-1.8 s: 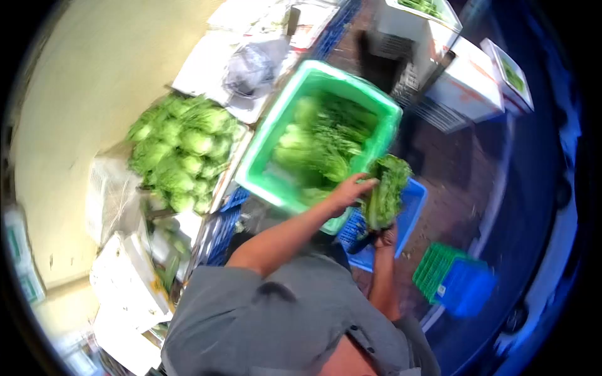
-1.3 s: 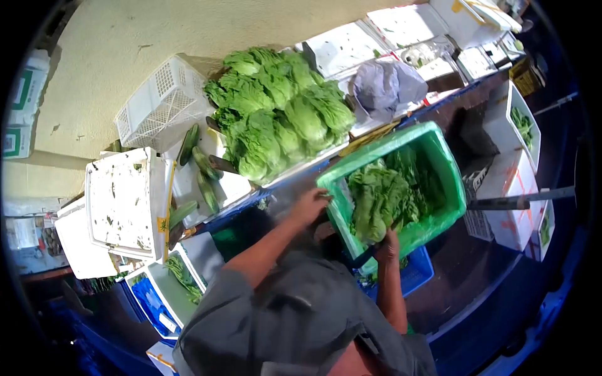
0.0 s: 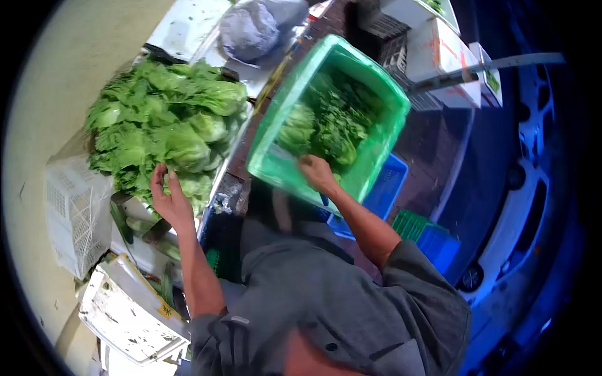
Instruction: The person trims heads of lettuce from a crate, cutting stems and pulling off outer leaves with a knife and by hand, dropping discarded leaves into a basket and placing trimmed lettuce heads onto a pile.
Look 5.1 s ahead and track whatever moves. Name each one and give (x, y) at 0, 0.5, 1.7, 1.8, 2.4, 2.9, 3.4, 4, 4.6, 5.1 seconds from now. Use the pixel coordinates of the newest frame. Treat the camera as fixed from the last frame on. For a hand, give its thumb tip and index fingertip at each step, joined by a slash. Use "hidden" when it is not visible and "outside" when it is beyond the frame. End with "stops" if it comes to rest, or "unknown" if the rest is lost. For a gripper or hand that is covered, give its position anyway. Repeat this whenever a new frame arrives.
blue-handled knife: (323, 196) (362, 215) (394, 182) (395, 183) (398, 184) (398, 181) (402, 186) (414, 200) (398, 233) (286, 236)
head of lettuce: (337, 149) (340, 148) (369, 157) (370, 159) (374, 164) (373, 167) (375, 166) (389, 174) (391, 170) (219, 211)
left hand: (173, 172)/(164, 166) (342, 158)/(322, 155) (351, 151)/(357, 156) (351, 153)/(358, 158) (358, 157)/(365, 164) (358, 158)/(364, 164) (361, 158)/(368, 163) (380, 166)/(381, 171) (380, 176)/(383, 168) (212, 226)/(201, 208)
right hand: (299, 167)/(301, 160) (361, 187)/(358, 185) (389, 185)/(402, 167) (390, 187)/(404, 169) (393, 191)/(408, 172) (396, 191)/(406, 175) (400, 197)/(409, 179) (414, 204)/(420, 192) (414, 200)/(399, 201) (268, 223)/(261, 217)

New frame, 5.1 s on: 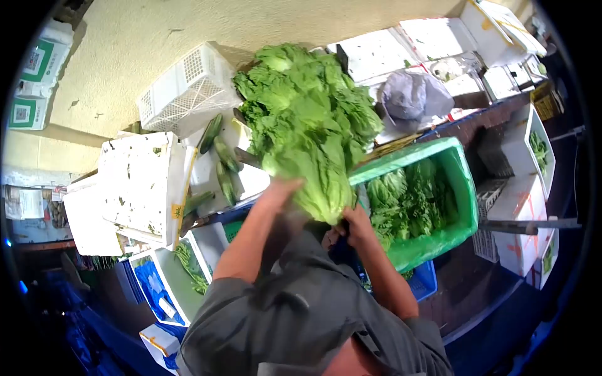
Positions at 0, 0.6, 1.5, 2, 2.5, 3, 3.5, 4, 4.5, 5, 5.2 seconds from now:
blue-handled knife: (342, 228) (357, 239) (372, 250) (377, 265) (384, 282) (386, 281) (386, 246) (395, 243) (406, 256) (413, 274) (415, 278)
head of lettuce: (315, 176) (267, 134) (266, 145) stops
head of lettuce: hidden hidden (385, 228) (385, 228) (385, 228) (387, 237) (390, 224) (394, 216) (408, 220) (408, 242) (408, 246)
left hand: (302, 180)/(299, 168) (240, 124)/(235, 114) (272, 137)/(270, 131) (385, 233)/(381, 225) (377, 244)/(378, 234) (384, 243)/(385, 232) (386, 228)/(390, 218) (381, 219)/(394, 205) (396, 204)/(408, 216) (411, 237)/(410, 241) (412, 240)/(413, 247)
right hand: (344, 206)/(337, 204) (274, 157)/(278, 154) (381, 221)/(382, 220) (391, 241)/(387, 246) (399, 261)/(393, 261) (400, 262)/(394, 261) (403, 224)/(393, 225) (413, 223)/(405, 218) (403, 251)/(413, 244) (409, 277)/(413, 271) (409, 284)/(420, 276)

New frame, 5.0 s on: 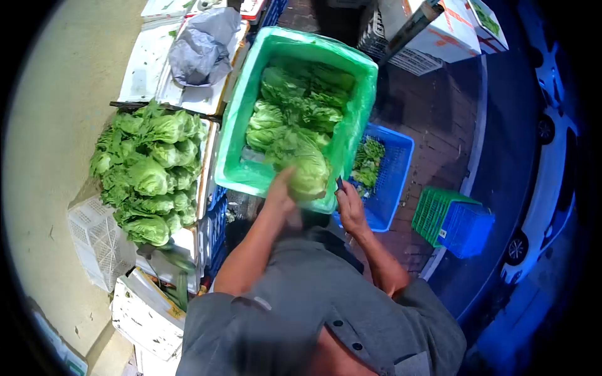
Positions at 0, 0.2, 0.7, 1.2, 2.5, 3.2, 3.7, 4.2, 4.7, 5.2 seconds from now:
blue-handled knife: (340, 186) (343, 190) (347, 194) (347, 201) (394, 215) (394, 239) (377, 240) (371, 218) hidden hidden
head of lettuce: (303, 165) (311, 166) (326, 173) (328, 178) (387, 183) (379, 197) (370, 197) (355, 191) (363, 193) (352, 212)
left hand: (293, 165)/(303, 163) (303, 162)/(315, 162) (317, 166)/(329, 167) (320, 171)/(328, 174) (387, 181)/(386, 182) (370, 176)/(385, 184) (367, 182)/(374, 187) (354, 190)/(354, 186) (367, 188)/(369, 192) (370, 201)/(365, 204)
right hand: (338, 194)/(339, 182) (342, 202)/(346, 183) (338, 208)/(349, 182) (347, 209)/(351, 189) (392, 214)/(402, 206) (414, 216)/(410, 211) (381, 209)/(383, 210) (368, 202)/(370, 202) (378, 209)/(377, 212) (380, 219)/(380, 214)

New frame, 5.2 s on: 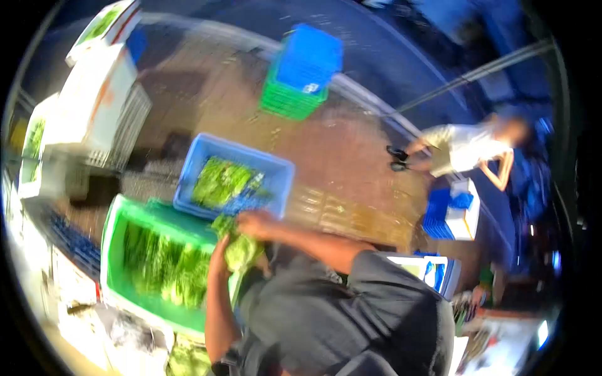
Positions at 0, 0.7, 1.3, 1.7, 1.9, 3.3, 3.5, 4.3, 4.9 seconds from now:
blue-handled knife: hidden (255, 224) (247, 220) (251, 207) hidden (249, 245) (248, 240) (222, 238) (236, 223)
head of lettuce: (239, 246) (231, 247) (232, 247) (237, 243) (238, 242) (206, 225) (204, 217) (200, 238) (178, 258)
left hand: (223, 237)/(231, 233) (217, 250)/(225, 248) (217, 247)/(221, 240) (223, 243)/(223, 236) (223, 241)/(223, 235) (191, 236)/(191, 230) (191, 240)/(192, 235) (180, 260)/(182, 237) (167, 297)/(165, 271)
right hand: (238, 231)/(238, 223) (225, 217)/(232, 218) (220, 224)/(224, 221) (223, 198)/(226, 195) (214, 214)/(215, 205) (220, 229)/(220, 232) (218, 223)/(218, 220) (220, 243)/(222, 237) (232, 193)/(233, 193)

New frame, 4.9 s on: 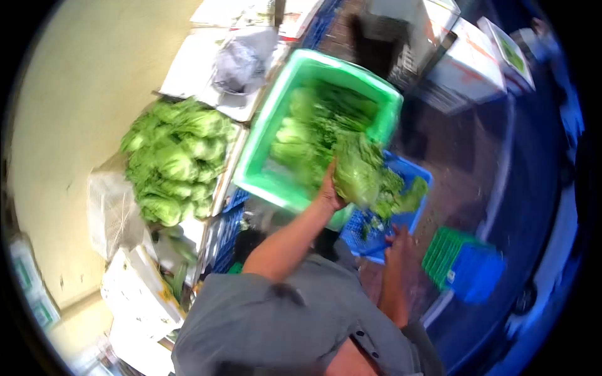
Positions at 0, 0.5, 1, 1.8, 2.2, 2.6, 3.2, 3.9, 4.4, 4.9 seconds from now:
blue-handled knife: (382, 233) (379, 234) (343, 210) (320, 231) (323, 207) (323, 150) (366, 225) (328, 148) (324, 150) (314, 163)
head of lettuce: (357, 170) (161, 153) (120, 167) (135, 175) (130, 173) stops
head of lettuce: hidden hidden hidden hidden hidden (311, 151) (311, 151) (316, 147) (308, 143) (299, 148)
left hand: (330, 157)/(355, 158) (135, 165)/(147, 149) (109, 174)/(114, 167) (132, 186)/(133, 186) (145, 144)/(147, 138) (278, 170)/(280, 168) (321, 153)/(311, 145) (315, 158)/(312, 147) (313, 162)/(311, 149) (304, 171)/(302, 160)
right hand: (402, 226)/(399, 225) (379, 210)/(378, 215) (338, 193)/(341, 199) (315, 194)/(321, 201) (320, 175)/(322, 178) (319, 155)/(328, 150) (382, 201)/(383, 200) (324, 147)/(328, 149) (319, 149)/(326, 151) (314, 170)/(320, 164)

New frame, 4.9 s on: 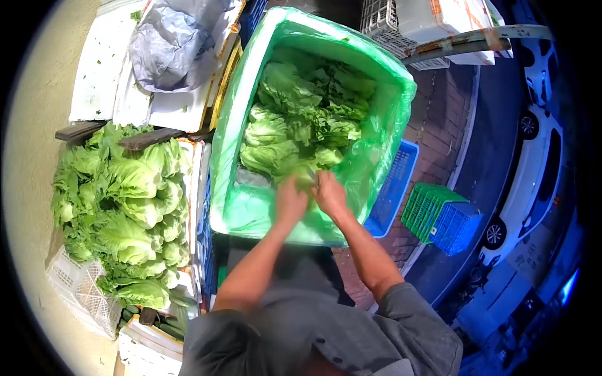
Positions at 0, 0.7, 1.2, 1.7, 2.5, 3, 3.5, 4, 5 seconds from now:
blue-handled knife: (312, 177) (359, 233) (418, 245) (418, 251) (423, 244) (425, 242) (429, 244) (428, 251) (409, 260)
head of lettuce: (298, 171) (343, 203) (397, 222) (408, 228) (402, 221) (413, 226) (422, 224) (430, 221) (421, 208)
left hand: (303, 192)/(295, 175) (300, 191)/(323, 176) (362, 195)/(375, 187) (374, 213)/(391, 203) (371, 204)/(391, 199) (386, 207)/(400, 202) (397, 209)/(407, 201) (396, 206)/(410, 200) (385, 192)/(398, 186)
right hand: (314, 186)/(320, 176) (350, 231)/(361, 221) (413, 249)/(424, 230) (408, 257)/(428, 237) (417, 254)/(429, 235) (420, 251)/(429, 233) (423, 252)/(437, 235) (440, 247)/(427, 241) (430, 235)/(424, 237)

